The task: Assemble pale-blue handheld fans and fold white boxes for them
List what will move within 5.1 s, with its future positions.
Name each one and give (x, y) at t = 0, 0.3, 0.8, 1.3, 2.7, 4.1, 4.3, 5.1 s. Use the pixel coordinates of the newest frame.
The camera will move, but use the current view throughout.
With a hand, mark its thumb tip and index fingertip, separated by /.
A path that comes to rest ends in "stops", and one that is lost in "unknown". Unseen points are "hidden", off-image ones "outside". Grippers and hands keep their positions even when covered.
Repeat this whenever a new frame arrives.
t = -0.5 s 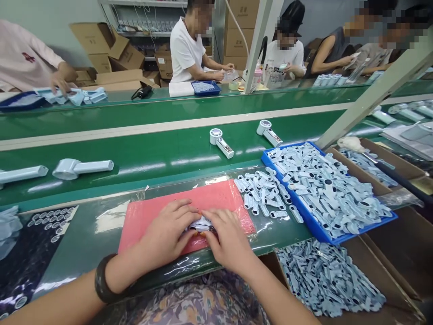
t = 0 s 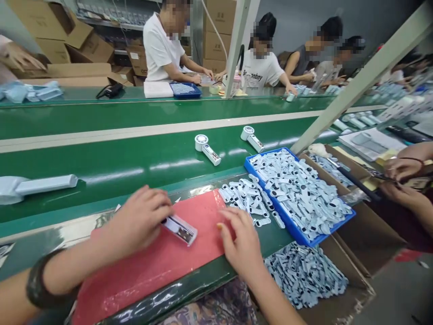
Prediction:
pale-blue handheld fan: (173, 226) (170, 154) (181, 153) stops
pale-blue handheld fan: (30, 187) (30, 187) (63, 189) (90, 191) (191, 254) (146, 152) stops
pale-blue handheld fan: outside outside outside outside outside hidden hidden (131, 275)
small pale-blue cover with black dot: (172, 225) (171, 156) (183, 154) stops
small pale-blue cover with black dot: hidden (214, 188) (174, 229) (211, 246) (197, 256) (145, 155) stops
small pale-blue cover with black dot: hidden hidden hidden hidden hidden (221, 191) (209, 212) (186, 239)
left hand: (156, 218)/(172, 216) (166, 153)/(176, 153) unknown
right hand: (221, 224)/(217, 211) (220, 194)/(221, 190) (198, 229)/(195, 218) (210, 231)/(206, 227) (198, 248)/(193, 231) (226, 195)/(220, 188) (218, 212)/(212, 206) (196, 240)/(194, 239)

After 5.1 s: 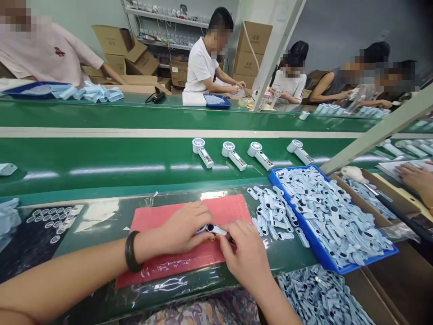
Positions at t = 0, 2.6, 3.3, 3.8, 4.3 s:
pale-blue handheld fan: (205, 229) (198, 147) stops
pale-blue handheld fan: hidden (185, 181) (209, 216) (212, 233) (209, 230)
small pale-blue cover with black dot: (216, 229) (199, 150) stops
small pale-blue cover with black dot: hidden (237, 212) (217, 217) (215, 234) (214, 232)
left hand: (215, 234)/(215, 230) (202, 195)/(215, 189) (220, 220)/(221, 218) (215, 236)/(218, 231) (211, 234)/(219, 231)
right hand: (222, 234)/(219, 233) (243, 213)/(237, 211) (226, 217)/(224, 220) (219, 238)/(220, 222) (220, 240)/(217, 223)

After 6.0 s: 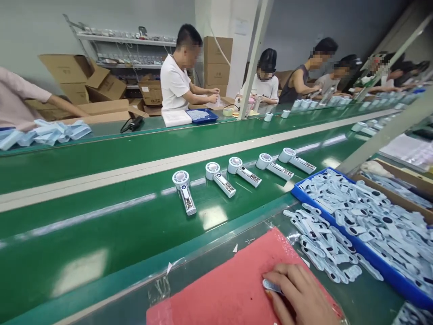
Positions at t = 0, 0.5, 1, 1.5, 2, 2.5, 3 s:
pale-blue handheld fan: hidden hidden (260, 283) (264, 300) (251, 314) outside outside
small pale-blue cover with black dot: (272, 286) (287, 285) (305, 283) (310, 296) (264, 307) outside outside

